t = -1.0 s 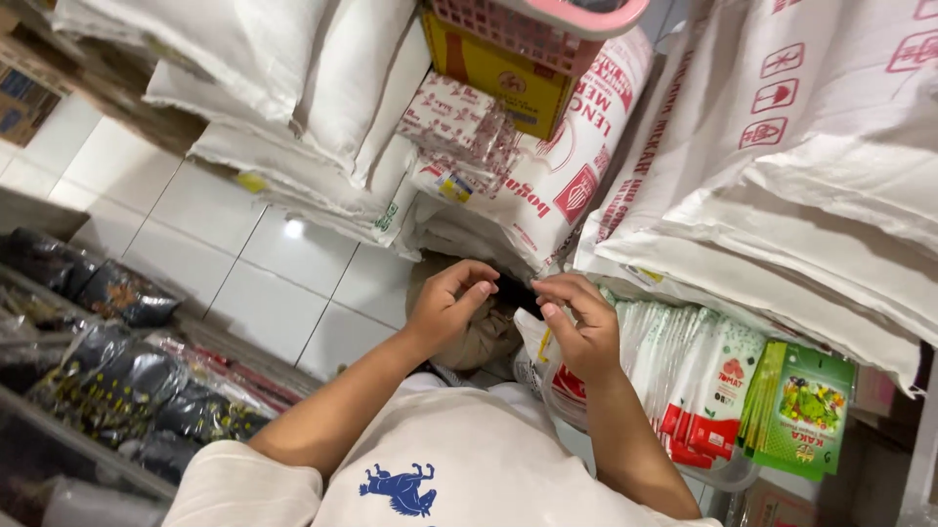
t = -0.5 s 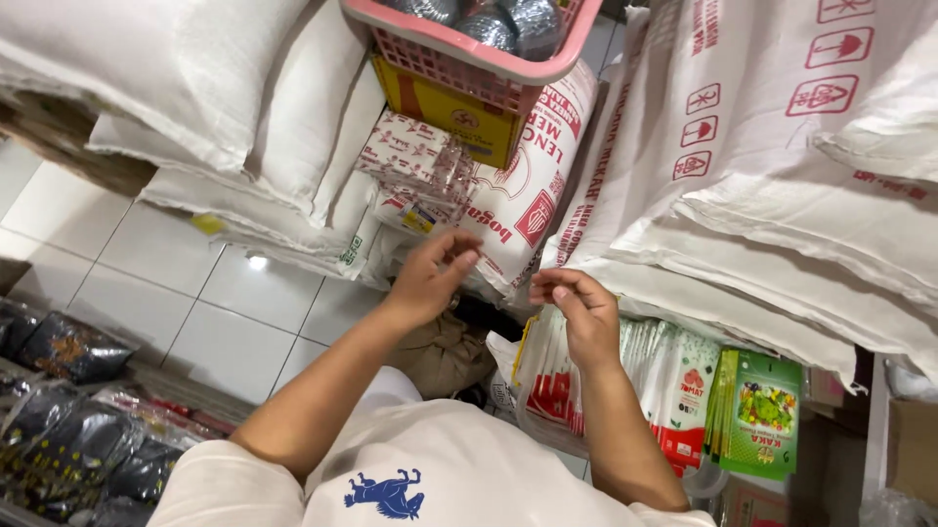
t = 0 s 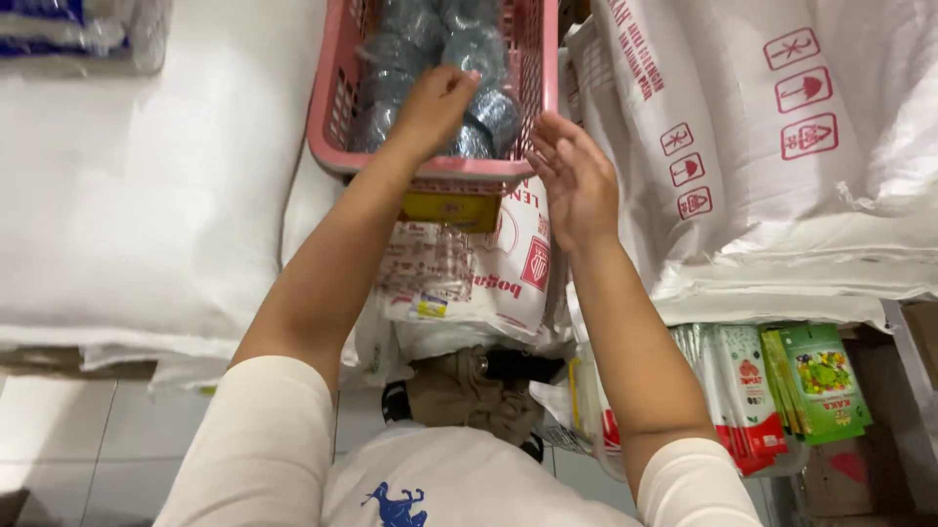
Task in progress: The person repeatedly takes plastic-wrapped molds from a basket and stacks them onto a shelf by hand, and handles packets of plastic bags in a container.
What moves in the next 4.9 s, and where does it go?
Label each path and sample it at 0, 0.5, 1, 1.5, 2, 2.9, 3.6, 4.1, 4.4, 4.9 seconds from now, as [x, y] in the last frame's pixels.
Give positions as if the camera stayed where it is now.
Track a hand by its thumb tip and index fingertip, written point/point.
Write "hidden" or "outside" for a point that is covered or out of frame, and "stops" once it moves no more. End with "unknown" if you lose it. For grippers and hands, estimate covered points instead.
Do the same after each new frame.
plastic-wrapped pack of silver fluted molds: [495, 114] [486, 126] [569, 173] [665, 406] outside [613, 494] [627, 516] [745, 513] outside [883, 520]
left hand: [473, 82]/[467, 88] [490, 99]/[469, 94] [550, 220]/[553, 134] [654, 430]/[652, 338] [627, 478]/[641, 489] [564, 477]/[591, 468] [631, 486]/[639, 473] [734, 473]/[722, 426] [770, 516]/[748, 498] [827, 460]/[819, 463]
right hand: [564, 147]/[545, 128] [493, 89]/[489, 93] [648, 172]/[590, 138] [656, 453]/[718, 368] outside/[732, 480] outside/[687, 466] [690, 506]/[662, 473] [782, 493]/[756, 470] [810, 508]/[783, 482] [902, 519]/[864, 476]

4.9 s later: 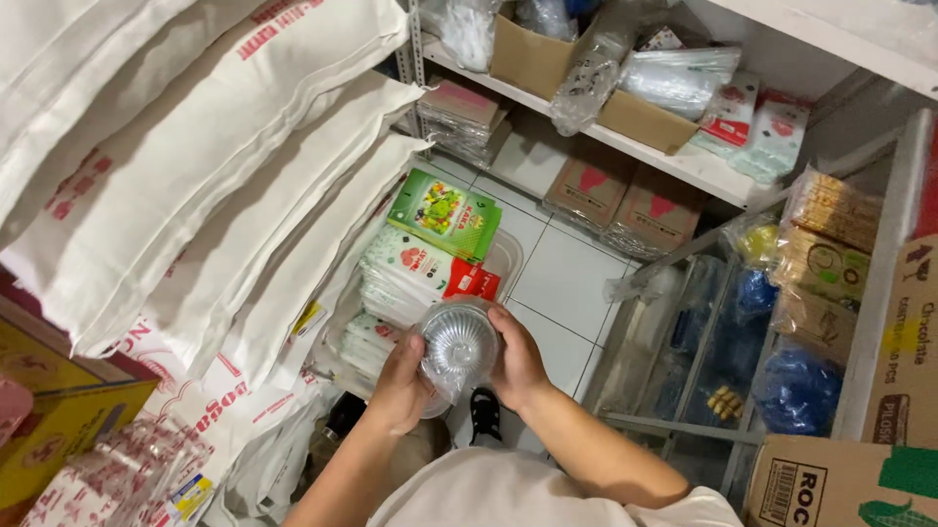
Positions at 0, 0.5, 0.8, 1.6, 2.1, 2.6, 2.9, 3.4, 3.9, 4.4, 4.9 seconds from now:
plastic-wrapped pack of silver fluted molds: [457, 346] [548, 140] [626, 27] outside outside outside outside outside hidden hidden hidden
left hand: [414, 333]/[447, 313] [493, 155]/[515, 163] [560, 49]/[581, 67] outside outside outside outside outside outside [612, 38]/[594, 37] [528, 177]/[513, 173]
right hand: [494, 307]/[462, 299] [569, 132]/[544, 129] [639, 41]/[615, 37] outside outside outside outside outside outside outside [568, 84]/[549, 79]

